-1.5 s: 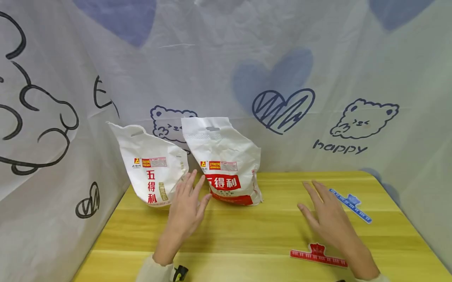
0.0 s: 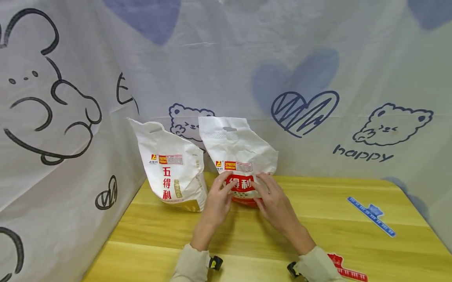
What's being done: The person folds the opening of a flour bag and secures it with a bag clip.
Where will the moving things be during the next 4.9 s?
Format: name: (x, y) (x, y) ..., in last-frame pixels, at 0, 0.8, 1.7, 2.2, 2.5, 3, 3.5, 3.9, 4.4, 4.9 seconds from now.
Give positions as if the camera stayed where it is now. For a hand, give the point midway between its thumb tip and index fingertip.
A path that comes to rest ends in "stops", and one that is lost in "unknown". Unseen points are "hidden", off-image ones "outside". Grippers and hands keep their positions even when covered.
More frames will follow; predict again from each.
white flour bag with red label: (240, 162) (239, 163) (238, 164) (239, 165) (239, 165) (240, 167) (250, 174) (263, 181) (275, 187) (277, 191)
left hand: (233, 185) (234, 185) (234, 186) (236, 186) (235, 186) (237, 188) (247, 196) (260, 204) (273, 213) (274, 219)
right hand: (250, 188) (250, 190) (252, 190) (252, 189) (252, 189) (255, 192) (267, 201) (280, 211) (291, 222) (294, 228)

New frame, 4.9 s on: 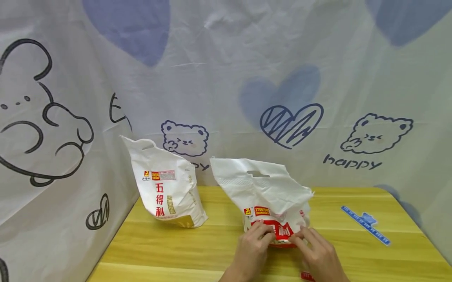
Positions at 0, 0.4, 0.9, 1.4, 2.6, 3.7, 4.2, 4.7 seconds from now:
left hand: (267, 231) (268, 230) (266, 220) (267, 187) (268, 164) (269, 178) (269, 177) (267, 174)
right hand: (287, 239) (286, 238) (298, 217) (314, 196) (302, 190) (302, 194) (299, 195) (297, 193)

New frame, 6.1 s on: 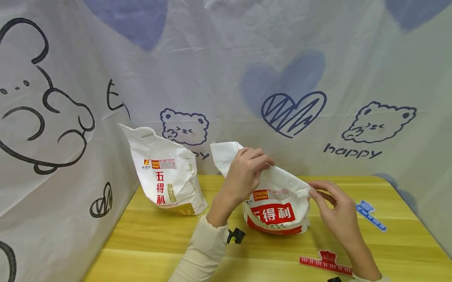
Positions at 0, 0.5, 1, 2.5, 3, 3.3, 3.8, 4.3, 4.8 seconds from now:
red bag clip: (327, 262) (327, 262) (327, 262) (327, 263) (330, 255) (336, 245) (344, 223) (344, 210) (341, 201)
right hand: (304, 186) (315, 202) (310, 234) (316, 249) (320, 240) (327, 230) (339, 215) (339, 201) (338, 193)

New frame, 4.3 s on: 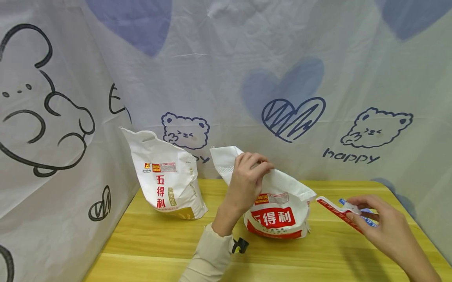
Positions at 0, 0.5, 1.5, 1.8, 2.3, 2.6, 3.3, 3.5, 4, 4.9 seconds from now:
red bag clip: (345, 214) (342, 205) (328, 191) (326, 189) (316, 186) (311, 186) (302, 183) (300, 183) (296, 182) (292, 183)
right hand: (339, 205) (338, 197) (330, 187) (328, 183) (318, 180) (312, 180) (303, 177) (302, 176) (298, 176) (293, 176)

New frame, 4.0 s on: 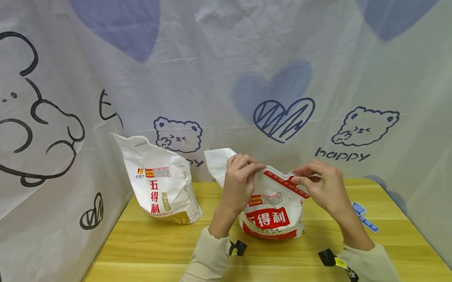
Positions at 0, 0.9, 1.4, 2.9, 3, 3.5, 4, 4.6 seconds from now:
left hand: (258, 166) (259, 165) (260, 164) (252, 177) (251, 180) (254, 200) (259, 220) (260, 222)
right hand: (289, 175) (285, 176) (285, 176) (292, 185) (292, 188) (284, 204) (277, 218) (275, 222)

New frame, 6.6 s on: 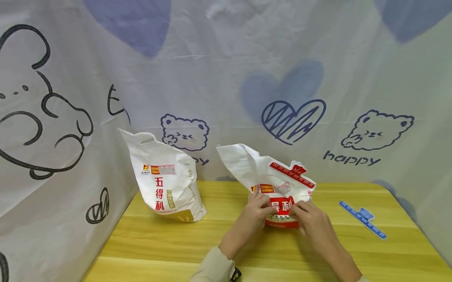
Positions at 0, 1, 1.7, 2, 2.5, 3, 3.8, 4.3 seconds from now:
white flour bag with red label: (275, 186) (299, 179) (311, 173) (314, 172) (316, 171) (314, 171) (311, 167) (312, 167)
left hand: (268, 207) (291, 199) (302, 191) (304, 189) (307, 188) (307, 190) (293, 199) (270, 199)
right hand: (286, 212) (308, 205) (321, 196) (325, 194) (327, 193) (326, 194) (321, 198) (314, 198)

